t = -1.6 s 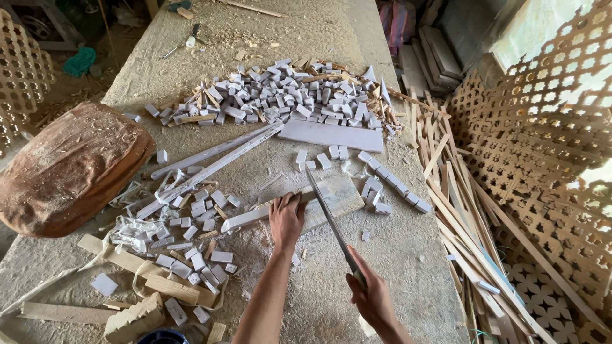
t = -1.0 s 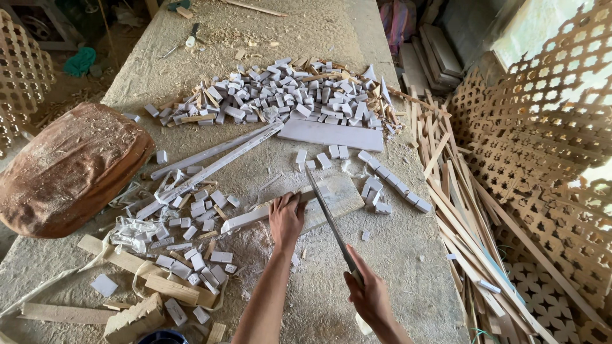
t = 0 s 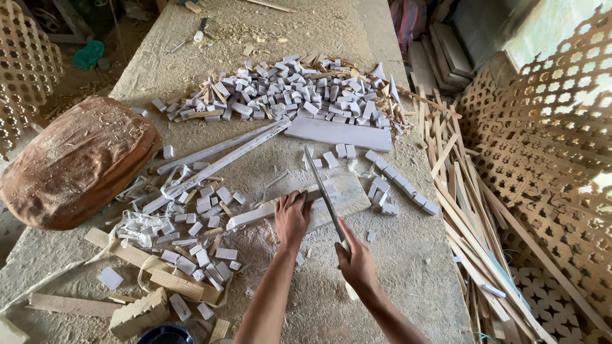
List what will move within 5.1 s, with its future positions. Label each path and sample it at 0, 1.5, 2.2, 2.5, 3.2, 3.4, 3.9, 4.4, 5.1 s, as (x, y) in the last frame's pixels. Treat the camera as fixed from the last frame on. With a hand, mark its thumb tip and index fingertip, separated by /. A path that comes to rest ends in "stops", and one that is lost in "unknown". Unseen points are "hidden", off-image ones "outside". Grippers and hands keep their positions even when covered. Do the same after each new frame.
long narrow hand saw: (329, 205) (326, 200) (337, 222) (342, 230) (340, 225) (336, 219) (330, 208) (324, 195) (332, 185)
right hand: (337, 248)/(342, 220) (333, 236)/(332, 211) (348, 265)/(354, 239) (353, 275)/(358, 247) (349, 267)/(356, 240) (345, 262)/(352, 235) (336, 248)/(341, 220) (328, 230)/(334, 203) (340, 228)/(345, 203)

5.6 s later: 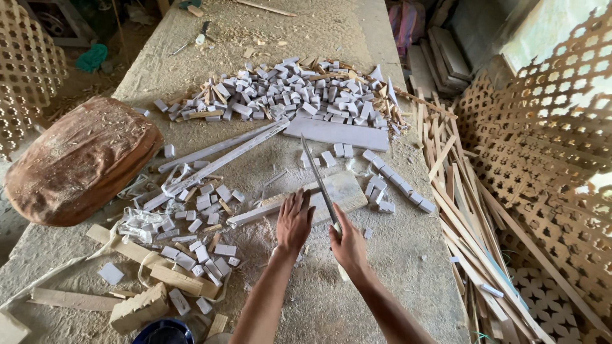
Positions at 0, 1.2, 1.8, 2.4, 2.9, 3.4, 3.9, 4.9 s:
long narrow hand saw: (324, 193) (332, 211) (342, 228) (334, 217) (323, 190) (322, 187) (324, 196) (342, 231)
left hand: (314, 206)/(308, 196) (300, 215)/(308, 189) (306, 220)/(307, 190) (314, 225)/(307, 190) stops
right hand: (330, 230)/(333, 204) (339, 244)/(343, 219) (354, 272)/(356, 247) (343, 259)/(345, 233) (331, 230)/(330, 206) (330, 224)/(329, 200) (332, 238)/(332, 212) (356, 281)/(359, 258)

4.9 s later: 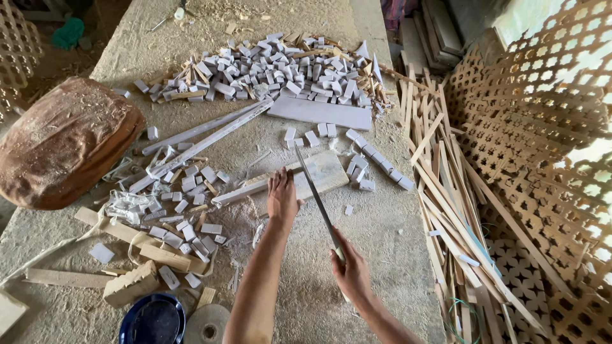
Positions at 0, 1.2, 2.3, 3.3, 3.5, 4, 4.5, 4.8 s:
long narrow hand saw: (320, 205) (303, 169) (306, 175) (318, 199) (316, 196) (307, 180) (299, 158) (297, 153)
right hand: (333, 251)/(336, 230) (311, 205)/(310, 179) (314, 211)/(315, 187) (330, 245)/(333, 222) (328, 238)/(330, 216) (316, 219)/(318, 194) (307, 193)/(308, 171) (308, 192)/(309, 167)

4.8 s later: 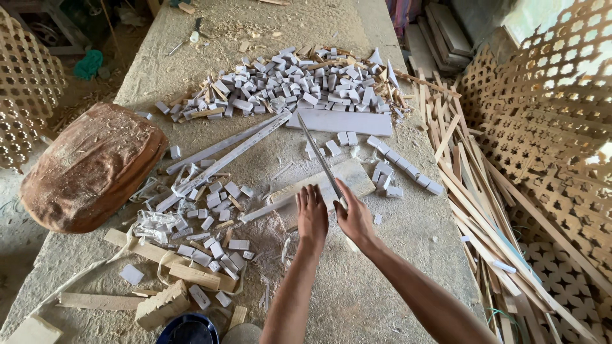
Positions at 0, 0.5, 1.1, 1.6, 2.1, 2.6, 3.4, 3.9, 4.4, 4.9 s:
long narrow hand saw: (324, 164) (332, 185) (332, 187) (340, 200) (350, 215) (346, 211) (332, 188) (329, 182) (332, 191) (342, 204)
left hand: (321, 214)/(316, 188) (323, 203)/(311, 191) (317, 198)/(309, 191) stops
right hand: (336, 204)/(336, 179) (343, 219)/(342, 195) (343, 221)/(340, 196) (353, 240)/(350, 214) (365, 259)/(367, 231) (359, 254)/(362, 227) (342, 220)/(339, 195) (340, 216)/(337, 191) (346, 227)/(342, 202) (355, 249)/(358, 221)

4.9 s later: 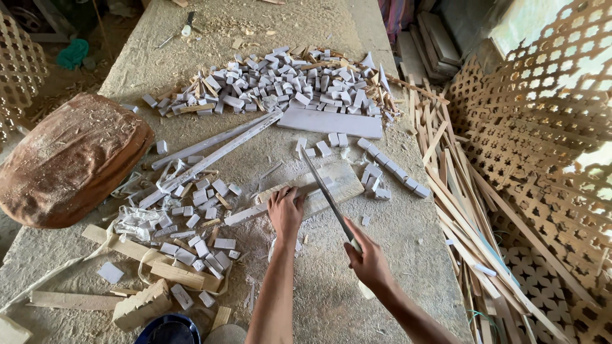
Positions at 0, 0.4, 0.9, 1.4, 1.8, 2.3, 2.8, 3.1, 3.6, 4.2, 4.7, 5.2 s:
long narrow hand saw: (332, 203) (341, 217) (336, 209) (325, 191) (319, 180) (319, 179) (329, 195) (336, 205) (340, 212) (330, 196) (324, 184) (322, 182)
right hand: (344, 247)/(348, 219) (356, 262)/(359, 236) (350, 253)/(353, 227) (338, 230)/(336, 205) (330, 214)/(327, 188) (331, 214)/(329, 188) (342, 232)/(338, 206) (351, 244)/(347, 216) (355, 253)/(356, 225) (341, 236)/(343, 209) (333, 218)/(330, 192) (331, 213)/(327, 188)

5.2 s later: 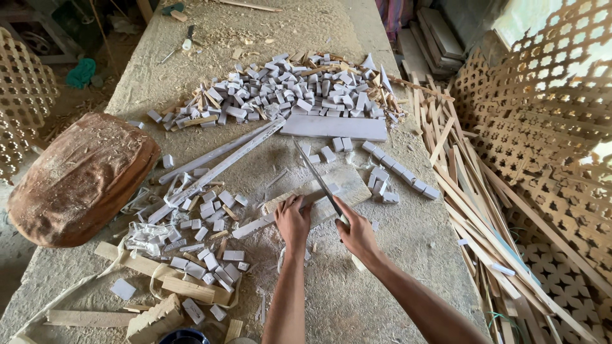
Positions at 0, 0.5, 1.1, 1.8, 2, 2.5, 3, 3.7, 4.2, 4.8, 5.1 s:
long narrow hand saw: (326, 190) (329, 194) (339, 212) (344, 219) (342, 216) (330, 197) (321, 184) (330, 198) (344, 219) (350, 226) (344, 217)
right hand: (337, 222)/(332, 196) (340, 228)/(337, 202) (352, 255)/(354, 226) (360, 263)/(362, 235) (356, 257)/(357, 230) (341, 232)/(337, 208) (334, 217)/(330, 193) (342, 233)/(338, 208) (361, 264)/(363, 236) (367, 268)/(369, 241) (360, 258)/(362, 232)

